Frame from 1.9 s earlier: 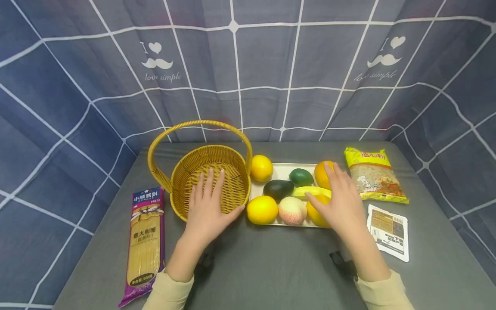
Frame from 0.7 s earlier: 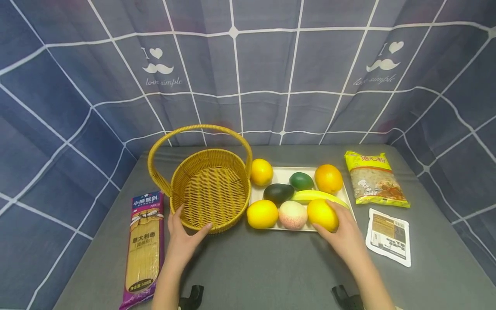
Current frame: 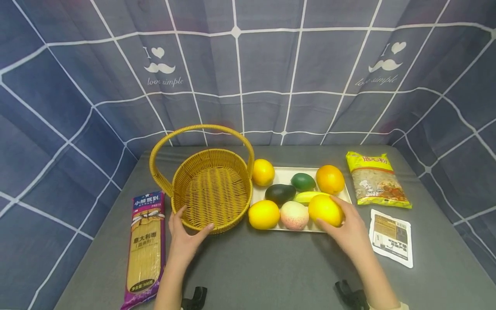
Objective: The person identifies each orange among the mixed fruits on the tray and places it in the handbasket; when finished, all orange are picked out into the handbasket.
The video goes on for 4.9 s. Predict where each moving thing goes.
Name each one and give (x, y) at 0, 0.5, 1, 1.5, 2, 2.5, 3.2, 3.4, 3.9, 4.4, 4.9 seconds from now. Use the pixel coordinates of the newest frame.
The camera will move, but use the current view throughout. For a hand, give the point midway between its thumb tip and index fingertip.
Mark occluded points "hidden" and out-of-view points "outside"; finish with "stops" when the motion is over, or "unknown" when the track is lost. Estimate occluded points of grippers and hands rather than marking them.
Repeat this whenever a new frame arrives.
yellow-orange orange: (325, 212) (302, 192) (259, 184) (221, 191) (205, 199) (206, 204) (208, 206) stops
right hand: (325, 210) (302, 192) (255, 183) (216, 189) (198, 197) (199, 203) (199, 202) (199, 199) (201, 190) (238, 171) (299, 149)

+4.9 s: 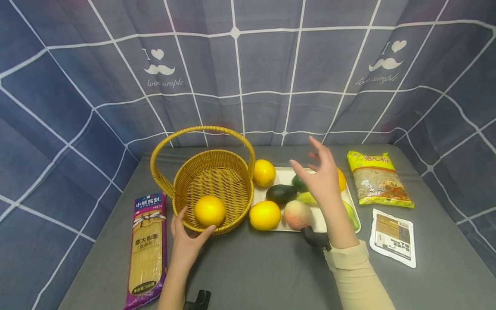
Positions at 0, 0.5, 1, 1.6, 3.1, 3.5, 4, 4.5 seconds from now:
deep-colored orange: (339, 180) (339, 180) (336, 181) (336, 179) (311, 170) (285, 173) (252, 178) (225, 179)
right hand: (300, 149) (330, 155) (338, 164) (338, 174) (315, 165) (286, 169) (251, 174) (222, 174)

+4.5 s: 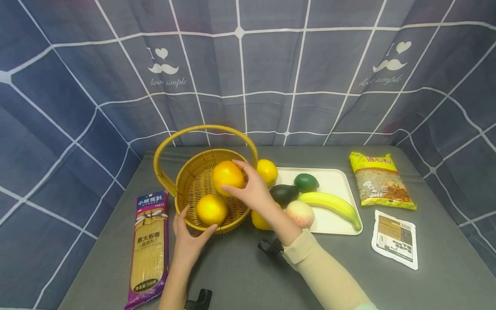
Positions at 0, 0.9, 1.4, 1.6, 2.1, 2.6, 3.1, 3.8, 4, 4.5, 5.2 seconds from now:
deep-colored orange: (228, 178) (220, 180) (220, 181) (220, 182) (216, 184) (219, 183) stops
right hand: (225, 174) (216, 174) (216, 176) (215, 177) (217, 175) (218, 175) (234, 176) (267, 192) (266, 196) (259, 206) (256, 214)

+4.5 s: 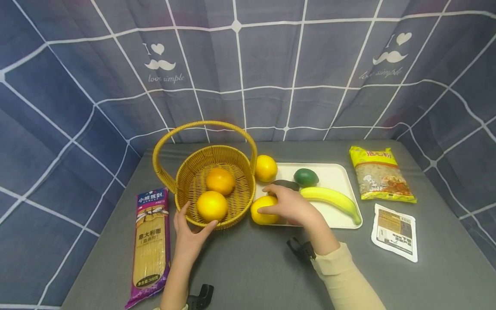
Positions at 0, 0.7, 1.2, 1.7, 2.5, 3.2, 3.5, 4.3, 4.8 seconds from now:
yellow-orange orange: (266, 210) (264, 210) (268, 202) (245, 192) (231, 195) (234, 201) stops
right hand: (259, 202) (256, 210) (262, 202) (238, 191) (224, 193) (228, 193) (233, 186) (272, 150) (265, 157)

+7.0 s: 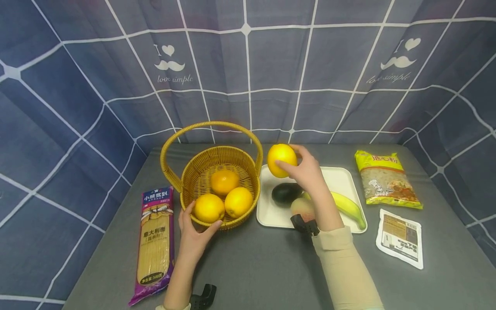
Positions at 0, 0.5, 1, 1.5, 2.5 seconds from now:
yellow-orange orange: (282, 160) (274, 167) (228, 175) (202, 177) (202, 173)
right hand: (282, 153) (274, 160) (227, 167) (197, 170) (194, 178)

